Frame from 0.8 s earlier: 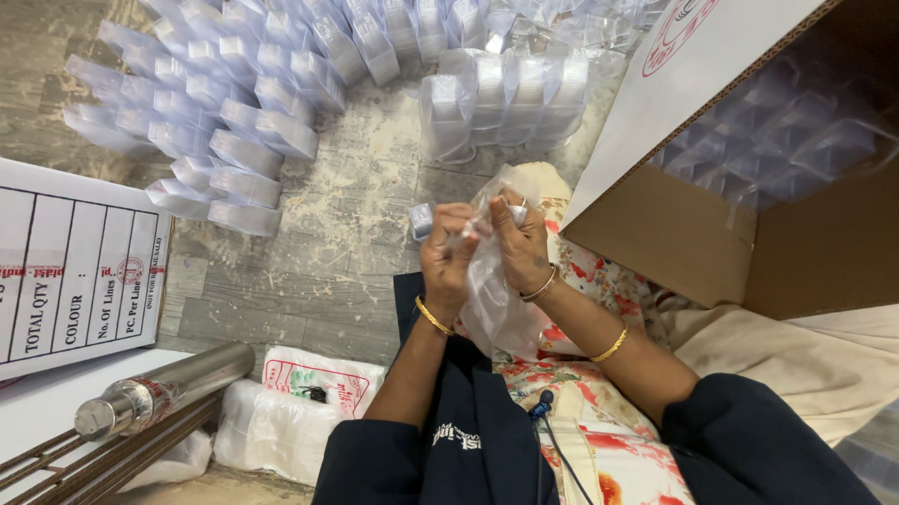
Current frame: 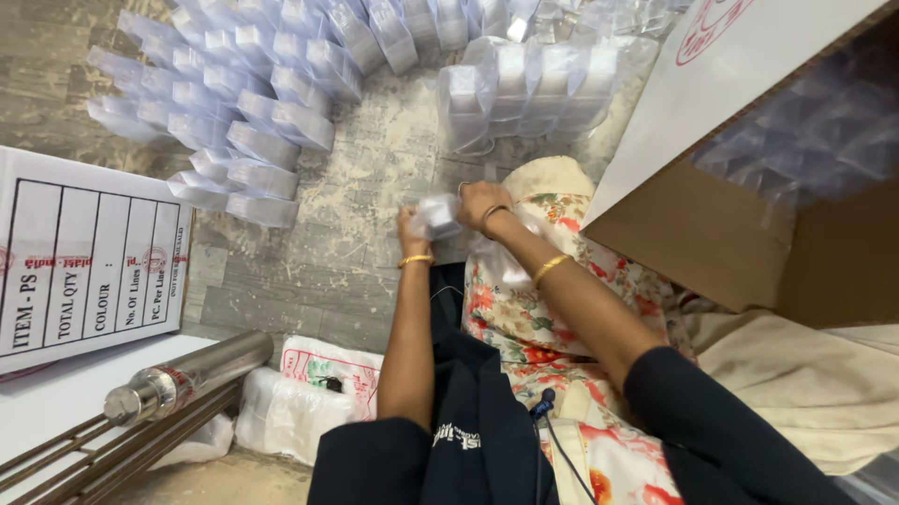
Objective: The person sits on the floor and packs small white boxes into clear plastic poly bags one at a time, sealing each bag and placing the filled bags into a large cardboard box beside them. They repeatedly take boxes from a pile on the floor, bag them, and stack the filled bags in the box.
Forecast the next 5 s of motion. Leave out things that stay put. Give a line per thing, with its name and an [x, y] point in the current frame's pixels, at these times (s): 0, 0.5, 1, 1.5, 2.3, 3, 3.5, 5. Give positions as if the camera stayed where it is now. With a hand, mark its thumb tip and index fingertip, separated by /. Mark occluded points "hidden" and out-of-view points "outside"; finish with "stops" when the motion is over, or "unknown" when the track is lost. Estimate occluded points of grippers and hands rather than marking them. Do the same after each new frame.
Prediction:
small white box: [303, 125] [300, 123] [393, 176] [411, 208] [425, 215] [432, 216] [437, 216] [431, 89]
small white box: [261, 210] [261, 210] [261, 210] [261, 210] [261, 210] [261, 210] [261, 210] [321, 215]
bunch of clear poly bags: [514, 252] [516, 242] [525, 256] [541, 255] [522, 254] [531, 257] stops
clear poly bag: hidden hidden hidden hidden hidden [445, 234] [449, 220] [431, 108]
left hand: [420, 198]/[416, 195] [320, 117]/[251, 98] [413, 182]/[370, 156] [437, 227]/[401, 187] [518, 236]/[501, 219] [400, 195]/[400, 194] [465, 234]/[440, 203] [338, 208]/[299, 199]
right hand: [460, 203]/[463, 197] [500, 189]/[505, 161] [520, 195]/[514, 191] [528, 179]/[540, 188] [510, 198]/[523, 210] [450, 182]/[460, 181] [496, 211]/[498, 176] [512, 207]/[527, 200]

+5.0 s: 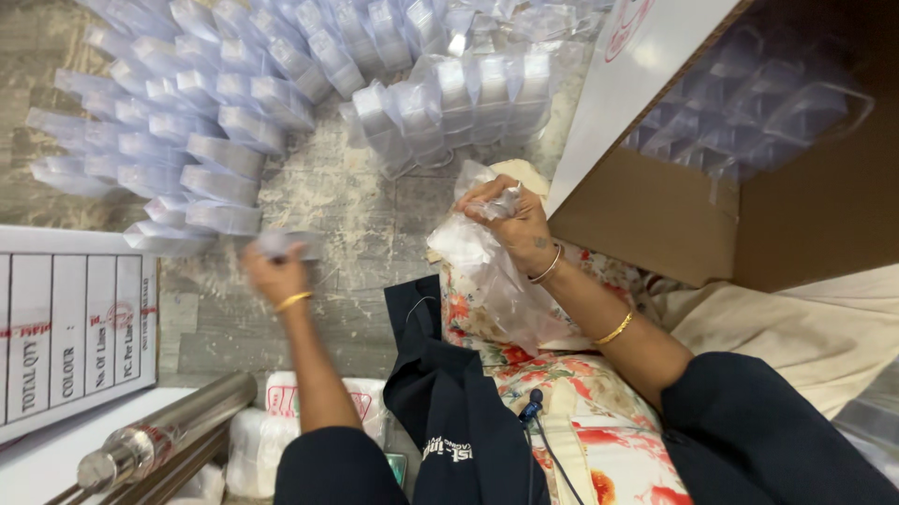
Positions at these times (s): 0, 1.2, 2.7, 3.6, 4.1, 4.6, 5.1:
small white box: [287, 247] [400, 230] [400, 230] hidden hidden hidden hidden
small white box: [223, 216] [223, 216] [353, 225] [393, 240] [393, 240] [393, 240] [442, 242]
bunch of clear poly bags: [492, 264] [496, 277] [478, 259] [473, 275] [511, 293] [500, 249] [509, 230]
clear poly bag: hidden [429, 264] [406, 240] hidden hidden hidden hidden
clear poly bag: hidden hidden hidden hidden [436, 322] [401, 248] [428, 247]
left hand: [304, 237]/[263, 234] [390, 240]/[377, 234] [379, 229]/[343, 208] [460, 232]/[445, 223] [400, 269]/[383, 250] [375, 253]/[351, 232] [440, 251]/[427, 223]
right hand: [470, 214]/[483, 206] [437, 219]/[441, 218] [469, 200]/[477, 192] [463, 208]/[466, 205] [458, 242]/[464, 247] [431, 223]/[423, 199] [438, 262]/[434, 214]

